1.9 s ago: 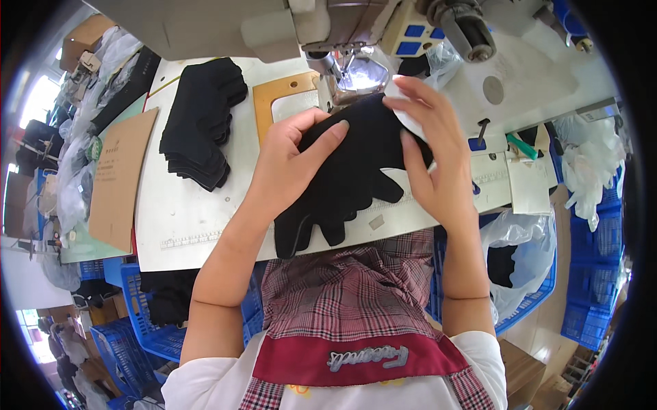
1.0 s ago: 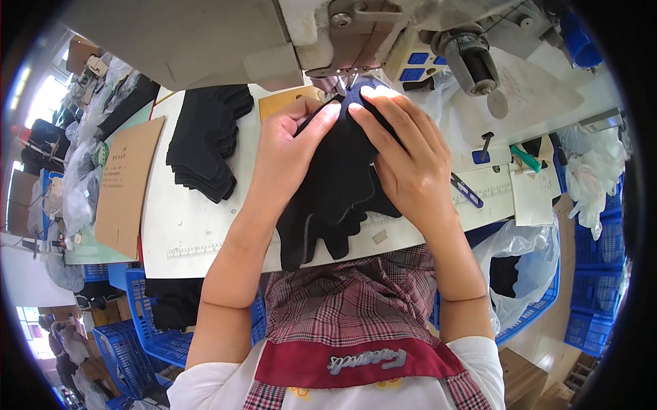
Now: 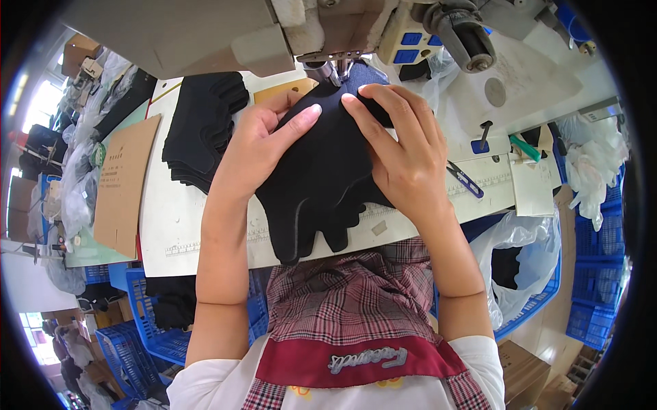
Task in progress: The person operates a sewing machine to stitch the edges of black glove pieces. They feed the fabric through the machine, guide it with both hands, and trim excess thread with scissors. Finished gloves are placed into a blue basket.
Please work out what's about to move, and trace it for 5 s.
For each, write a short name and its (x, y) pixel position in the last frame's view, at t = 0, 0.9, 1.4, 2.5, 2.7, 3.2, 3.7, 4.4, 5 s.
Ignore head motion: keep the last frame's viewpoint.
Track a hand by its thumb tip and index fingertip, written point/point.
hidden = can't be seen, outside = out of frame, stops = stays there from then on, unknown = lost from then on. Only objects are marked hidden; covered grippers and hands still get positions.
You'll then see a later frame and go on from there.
black fabric piece: (323, 154) (338, 160) (354, 151) (349, 105) (349, 94) (362, 78) (356, 71) (350, 69) (338, 69)
left hand: (317, 108)/(321, 110) (321, 105)/(330, 108) (298, 163)/(324, 134) (305, 124)/(326, 94) (309, 117)/(325, 91) (318, 109)/(325, 90) (322, 100)/(321, 85) (313, 97)/(314, 82) (288, 84)/(309, 96)
right hand: (374, 135)/(356, 99) (377, 151)/(354, 117) (378, 143)/(359, 111) (377, 141)/(355, 105) (375, 135)/(362, 100) (370, 131)/(363, 101) (364, 108)/(367, 90) (360, 89)/(363, 78) (363, 96)/(363, 81)

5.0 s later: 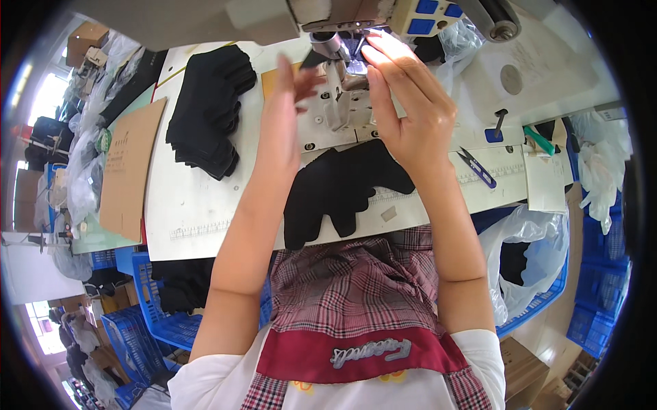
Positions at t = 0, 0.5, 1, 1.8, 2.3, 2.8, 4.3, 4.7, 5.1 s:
black fabric piece: (344, 43) (194, 75) (201, 92) stops
black fabric piece: (341, 181) (329, 184) (336, 184) (337, 143) (331, 139) (321, 136) (348, 139) (364, 131) (360, 107)
left hand: (293, 64)/(316, 76) (178, 63)/(180, 61) (283, 144)/(261, 119) (338, 77)/(340, 95) (336, 68)/(337, 85) (329, 75)/(332, 82) (324, 77)/(329, 70) (307, 140)/(336, 109) (306, 126)/(335, 88)
right hand: (372, 75)/(371, 59) (368, 168)/(398, 137) (371, 169)/(395, 147) (407, 141)/(369, 92) (379, 114)/(365, 74) (375, 113)/(363, 75) (379, 134)/(365, 99) (389, 125)/(375, 87) (405, 156)/(388, 116)

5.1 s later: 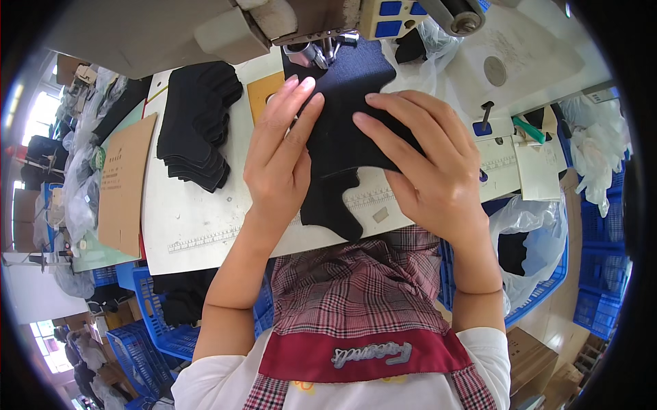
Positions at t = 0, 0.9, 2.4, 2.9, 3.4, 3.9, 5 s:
black fabric piece: (344, 113) (341, 82) (338, 57) (342, 53) (199, 82) (188, 108) (188, 108)
black fabric piece: (328, 200) (328, 200) (328, 200) (328, 200) (326, 173) (328, 169) (316, 143)
left hand: (294, 134)/(319, 95) (298, 101)/(313, 68) (299, 72)/(301, 62) (273, 65)/(304, 79) (175, 47)/(177, 42) (229, 107)/(237, 106) (316, 83)/(321, 93)
right hand: (392, 158)/(373, 119) (367, 120)/(350, 84) (353, 73)/(355, 59) (369, 79)/(377, 58) (331, 180)/(351, 157) (372, 182)/(372, 177) (367, 115)/(350, 82)

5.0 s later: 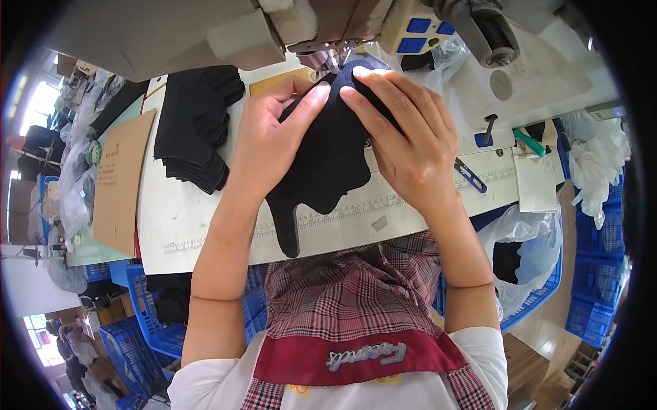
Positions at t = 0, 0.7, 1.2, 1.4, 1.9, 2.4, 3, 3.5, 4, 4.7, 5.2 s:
black fabric piece: (323, 154) (315, 154) (320, 150) (327, 145) (345, 147) (353, 134) (347, 106) (349, 89) (364, 69) (349, 65) (351, 63)
left hand: (323, 89)/(327, 99) (312, 99)/(314, 102) (312, 95)/(317, 94) (314, 97)/(318, 87) (315, 96)/(319, 92) (298, 151)/(326, 123) (297, 124)/(323, 91) (304, 108)/(324, 80) (319, 99)/(322, 81) (320, 88)/(316, 74) (308, 93)/(305, 80)
right hand: (373, 124)/(358, 90) (372, 130)/(357, 97) (373, 123)/(357, 88) (378, 126)/(360, 91) (377, 156)/(358, 124) (389, 157)/(374, 117) (381, 137)/(360, 98) (373, 123)/(360, 88) (368, 123)/(360, 92) (374, 95)/(365, 78) (384, 98)/(364, 72)

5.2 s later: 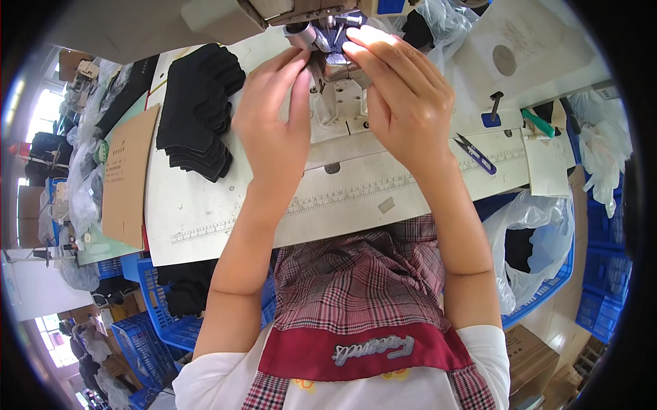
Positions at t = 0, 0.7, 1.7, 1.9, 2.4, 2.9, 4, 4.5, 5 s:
black fabric piece: (339, 36) (210, 65) (266, 211) (236, 174) (210, 106) (244, 192) (556, 257) (504, 252) (500, 248)
stack of black fabric pieces: (195, 114) (195, 114) (195, 114) (195, 114) (212, 121) (244, 201) (548, 259) (500, 254) (500, 250)
left hand: (303, 73)/(300, 61) (182, 75)/(199, 60) (301, 208)/(301, 178) (240, 159)/(242, 141) (191, 82)/(215, 88) (197, 174)/(240, 160) (476, 274)/(483, 271) (467, 302)/(468, 299) (470, 285)/(474, 282)
right hand: (381, 74)/(358, 49) (363, 135)/(357, 103) (396, 181)/(393, 141) (280, 153)/(278, 130) (198, 89)/(237, 80) (215, 174)/(244, 152) (542, 257)/(536, 249) (494, 235)/(499, 232) (496, 311)/(503, 307)

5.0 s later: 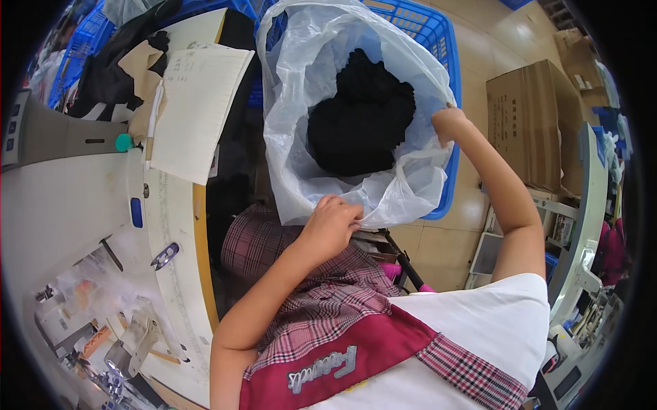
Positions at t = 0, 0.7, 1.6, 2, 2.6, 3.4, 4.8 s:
translucent white plastic bag: (357, 118) (346, 104) stops
left hand: (357, 226)/(356, 219) (310, 233)/(304, 219) (248, 229)/(204, 212) (225, 253)/(172, 249) (228, 282)/(214, 257) (229, 278)/(217, 255) (236, 274)/(221, 253)
right hand: (441, 149)/(442, 134) (348, 152)/(346, 108) (79, 78)/(105, 64) (204, 286)/(217, 260) (213, 320)/(236, 286) (215, 317)/(238, 283) (218, 312)/(241, 281)

